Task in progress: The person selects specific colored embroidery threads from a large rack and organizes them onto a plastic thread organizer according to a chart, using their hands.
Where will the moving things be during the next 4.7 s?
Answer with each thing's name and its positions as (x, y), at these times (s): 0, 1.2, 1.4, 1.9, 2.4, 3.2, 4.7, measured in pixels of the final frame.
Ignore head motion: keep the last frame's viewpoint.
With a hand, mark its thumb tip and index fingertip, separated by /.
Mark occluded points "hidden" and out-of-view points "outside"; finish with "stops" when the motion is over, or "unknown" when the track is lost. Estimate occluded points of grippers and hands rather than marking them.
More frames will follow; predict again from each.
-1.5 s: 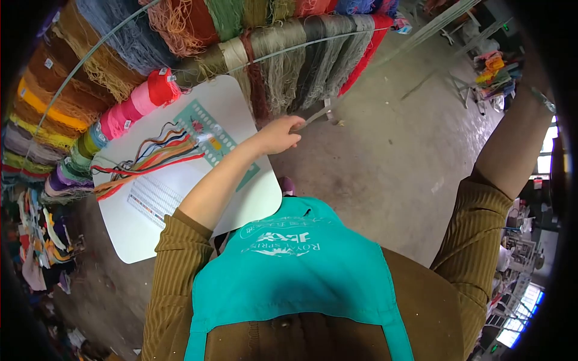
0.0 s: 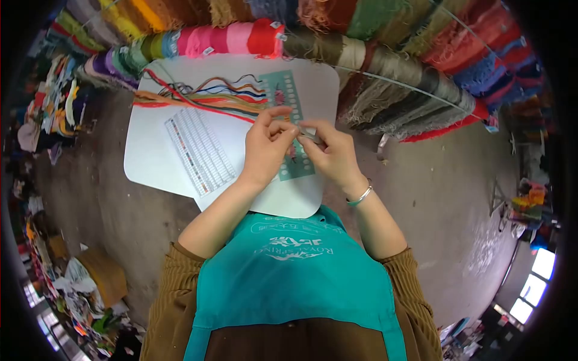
teal plastic thread organizer with threads: (285, 117) (291, 122) (288, 120) (288, 123) (291, 122) (291, 123) (320, 144)
printed paper color chart: (204, 153) (204, 153) (204, 153) (204, 153) (204, 153) (204, 153) (217, 162)
pale green thread strands: (305, 134) (277, 130) (277, 127) (273, 129) (282, 124) (190, 155) (231, 170)
left hand: (296, 131)/(290, 111) (271, 134)/(276, 132) (265, 134)/(270, 135) (259, 131)/(262, 136) (274, 131)/(277, 139) (118, 171)/(118, 185) (205, 207)/(211, 216)
right hand: (303, 142)/(305, 122) (279, 131)/(280, 127) (278, 133)/(279, 130) (269, 133)/(275, 129) (271, 124)/(275, 119) (273, 127)/(280, 117) (304, 157)/(329, 145)

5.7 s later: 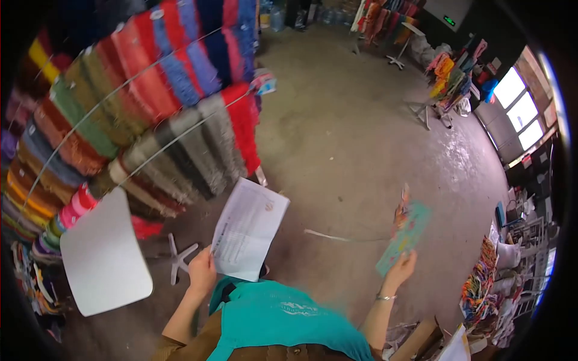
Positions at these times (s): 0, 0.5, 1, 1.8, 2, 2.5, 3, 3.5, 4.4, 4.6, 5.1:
teal plastic thread organizer with threads: (404, 237) (408, 232) (382, 108) (300, 35) (274, 30) (180, 33) (91, 35) (64, 83) (86, 122) stops
printed paper color chart: (248, 229) (331, 151) (333, 90) (257, 44) (235, 46) (177, 57) (117, 88) (109, 115) (118, 115) (116, 114) (119, 119)
pale green thread strands: (348, 238) (373, 232) hidden hidden hidden hidden hidden (93, 78) (100, 91) stops
left hand: (211, 255)/(213, 248) (310, 142)/(317, 136) (317, 83)/(319, 82) (252, 40)/(250, 40) (230, 39)/(228, 40) (182, 43)/(178, 46) (130, 68)/(126, 73) (120, 88)/(117, 94) (121, 87)/(121, 92) (117, 85)/(111, 90) (111, 97)/(107, 102)
right hand: (403, 253)/(407, 248) (404, 245)/(408, 243) (388, 114)/(389, 113) (304, 30)/(304, 31) (278, 24)/(276, 24) (186, 21)/(184, 22) (102, 24)/(100, 25) (70, 74)/(66, 79) (84, 116)/(83, 120) stops

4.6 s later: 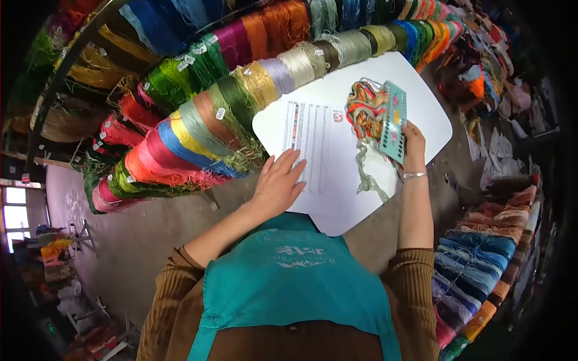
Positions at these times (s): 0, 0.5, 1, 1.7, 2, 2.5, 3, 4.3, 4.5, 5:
teal plastic thread organizer with threads: (393, 122) (384, 125) (383, 125) (382, 123) (378, 125) (342, 116) (237, 99) stops
left hand: (300, 185)/(305, 162) (302, 151)/(301, 133) (297, 151)/(299, 136) (294, 156)/(302, 139) (271, 161)/(279, 148) unknown
right hand: (402, 125)/(400, 120) (394, 130)/(395, 125) (394, 131)/(395, 125) (393, 132)/(395, 126) (392, 133)/(397, 129) (144, 0)/(149, 3) unknown

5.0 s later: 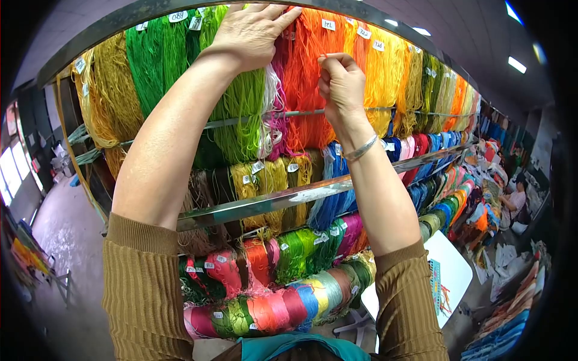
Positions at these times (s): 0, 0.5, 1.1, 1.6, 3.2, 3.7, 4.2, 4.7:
orange thread strands: (321, 61) (322, 65) (319, 165) (359, 318) (356, 139) (364, 264) outside (484, 335)
left hand: (272, 34)/(294, 5) (272, 29)/(297, 5) (279, 35)/(306, 8) (277, 36)/(297, 6) (279, 34)/(299, 8) (280, 47)/(306, 14) (412, 175)/(424, 168) (484, 340)/(485, 336)
right hand: (321, 56)/(323, 57) (327, 60)/(328, 61) (329, 209)/(327, 208) (371, 303)/(369, 307) (349, 76)/(355, 77) (389, 304)/(380, 306) unknown

